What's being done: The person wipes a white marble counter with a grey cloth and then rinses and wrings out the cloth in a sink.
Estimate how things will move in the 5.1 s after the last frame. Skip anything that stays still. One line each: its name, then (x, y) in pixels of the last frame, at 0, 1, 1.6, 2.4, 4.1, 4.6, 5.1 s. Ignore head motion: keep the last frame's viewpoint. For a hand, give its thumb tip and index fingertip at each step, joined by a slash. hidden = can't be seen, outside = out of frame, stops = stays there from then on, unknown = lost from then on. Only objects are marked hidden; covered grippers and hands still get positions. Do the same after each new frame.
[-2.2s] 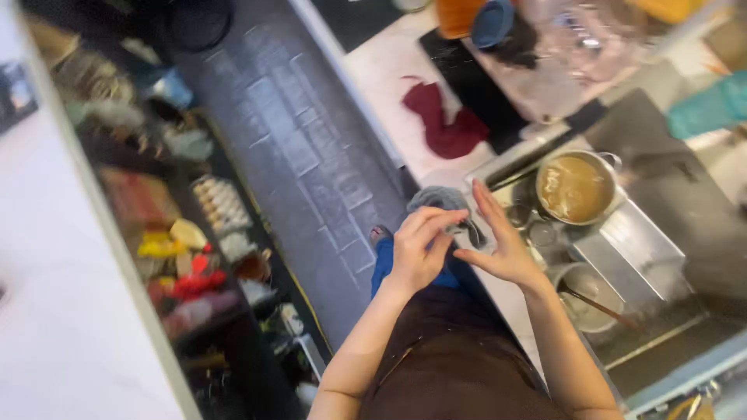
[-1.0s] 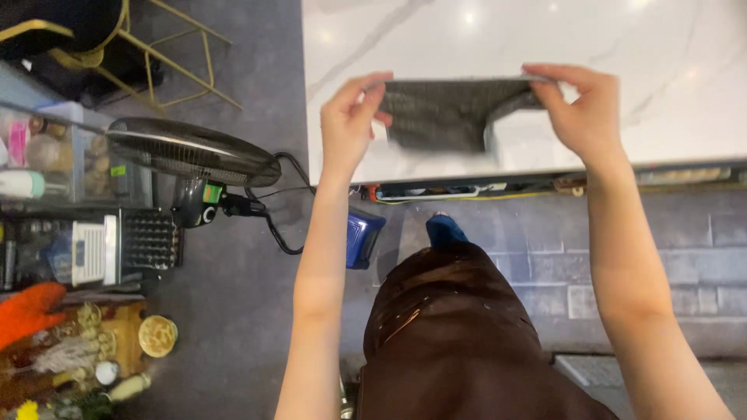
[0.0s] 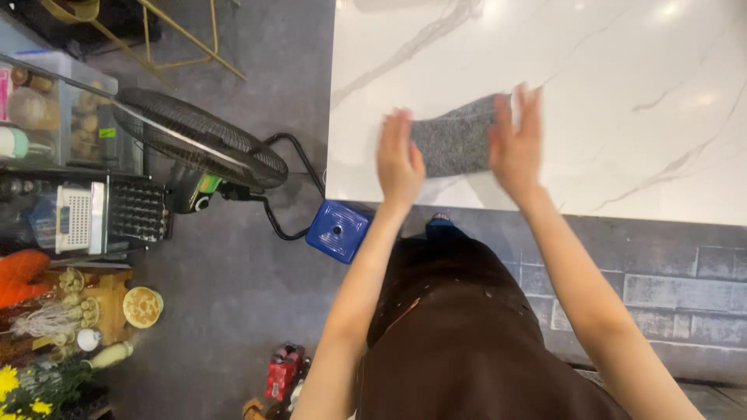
grey cloth: (455, 140) (373, 94) (376, 12) (432, 109) outside outside outside
left hand: (413, 142)/(406, 113) (371, 105)/(365, 79) (361, 24)/outside (432, 123)/(432, 94) outside unknown
right hand: (493, 126)/(499, 94) (377, 103)/(379, 73) (366, 16)/outside (437, 113)/(445, 82) outside unknown

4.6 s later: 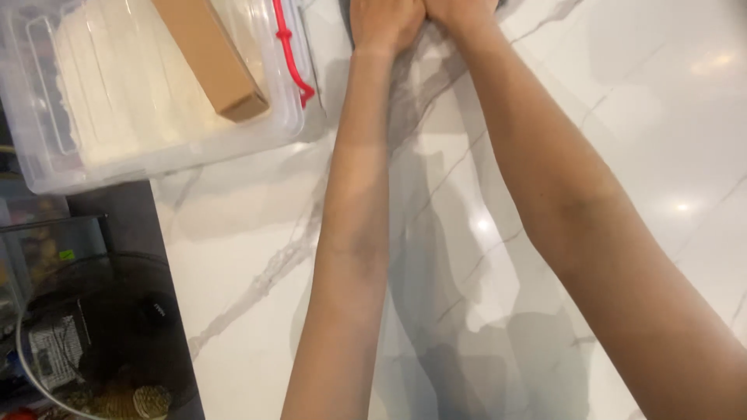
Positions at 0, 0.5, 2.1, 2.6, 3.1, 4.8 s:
grey cloth: (452, 120) (468, 112) outside (668, 8) (699, 24) outside

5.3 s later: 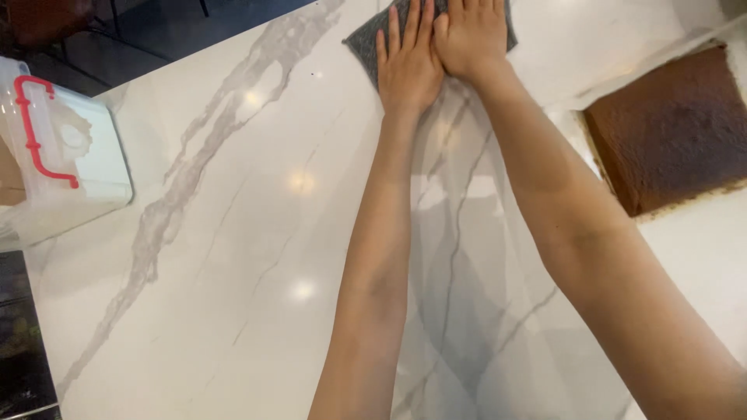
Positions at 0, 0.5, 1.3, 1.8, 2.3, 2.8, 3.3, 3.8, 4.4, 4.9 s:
grey cloth: (432, 33) (465, 313) (581, 390) (175, 414) (97, 388) (329, 282) (543, 262) (151, 249) (130, 269) (482, 113)
left hand: (438, 35)/(431, 0) (469, 343)/(458, 309) outside/(576, 377) outside/(162, 415) (101, 398)/(70, 384) (350, 299)/(315, 271) (543, 294)/(541, 245) (160, 267)/(136, 240) (151, 269)/(110, 264) (485, 134)/(473, 89)

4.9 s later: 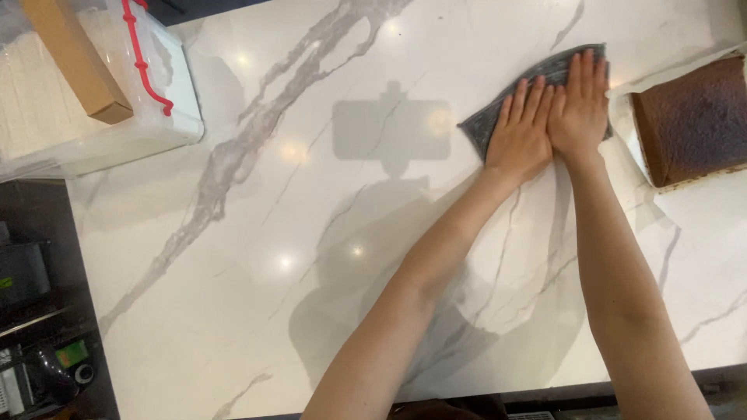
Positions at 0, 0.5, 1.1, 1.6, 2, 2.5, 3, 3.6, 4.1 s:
grey cloth: (542, 107) (383, 67) (289, 50) (577, 25) (415, 82) (268, 264) (554, 311) (160, 356) (450, 347)
left hand: (543, 126)/(538, 85) (376, 83)/(376, 42) (304, 46)/(269, 20) (575, 29)/outside (407, 92)/(418, 59) (285, 255)/(254, 245) (542, 321)/(560, 292) (170, 361)/(144, 347) (456, 363)/(436, 331)
right hand: (556, 87)/(575, 54) (383, 41)/(406, 5) (280, 20)/outside (606, 3)/outside (426, 62)/(460, 36) (255, 251)/(239, 221) (569, 297)/(610, 286) (143, 347)/(134, 312) (448, 336)/(459, 301)

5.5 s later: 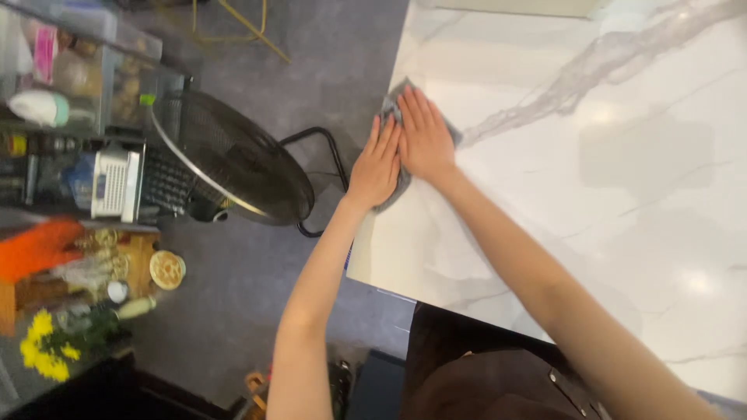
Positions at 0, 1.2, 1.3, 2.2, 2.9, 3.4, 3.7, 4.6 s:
grey cloth: (406, 142) outside outside outside outside outside outside outside
left hand: (397, 157)/(397, 126) outside outside outside outside outside outside outside
right hand: (402, 131)/(404, 97) outside outside outside outside outside outside outside

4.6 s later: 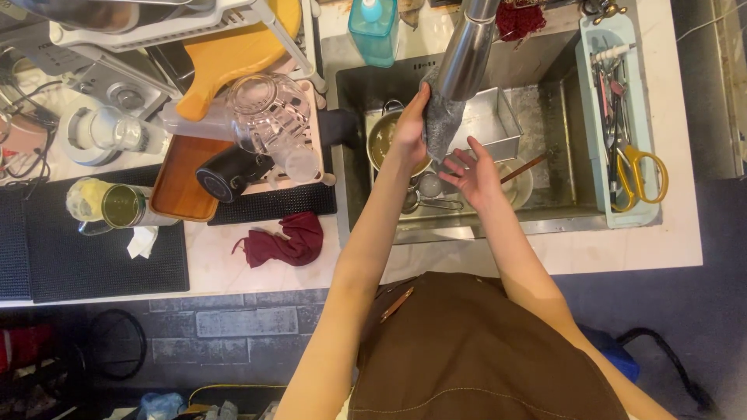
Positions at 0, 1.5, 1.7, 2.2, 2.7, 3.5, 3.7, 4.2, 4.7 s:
grey cloth: (441, 126) (411, 147) (399, 167) (426, 132) (463, 122) (467, 116) (423, 112) (442, 133) (454, 131)
left hand: (424, 86)/(443, 85) (392, 168)/(385, 163) (379, 183)/(377, 177) (410, 134)/(410, 126) (452, 88)/(444, 94) (456, 109)/(460, 89) (411, 99)/(417, 87) (402, 129)/(400, 113) (448, 104)/(463, 110)
right hand: (473, 140)/(470, 136) (409, 119)/(394, 126) (407, 131)/(387, 141) (435, 103)/(414, 120) (455, 103)/(435, 106) (450, 143)/(469, 101) (433, 133)/(431, 115) (442, 106)/(436, 104) (449, 84)/(451, 81)

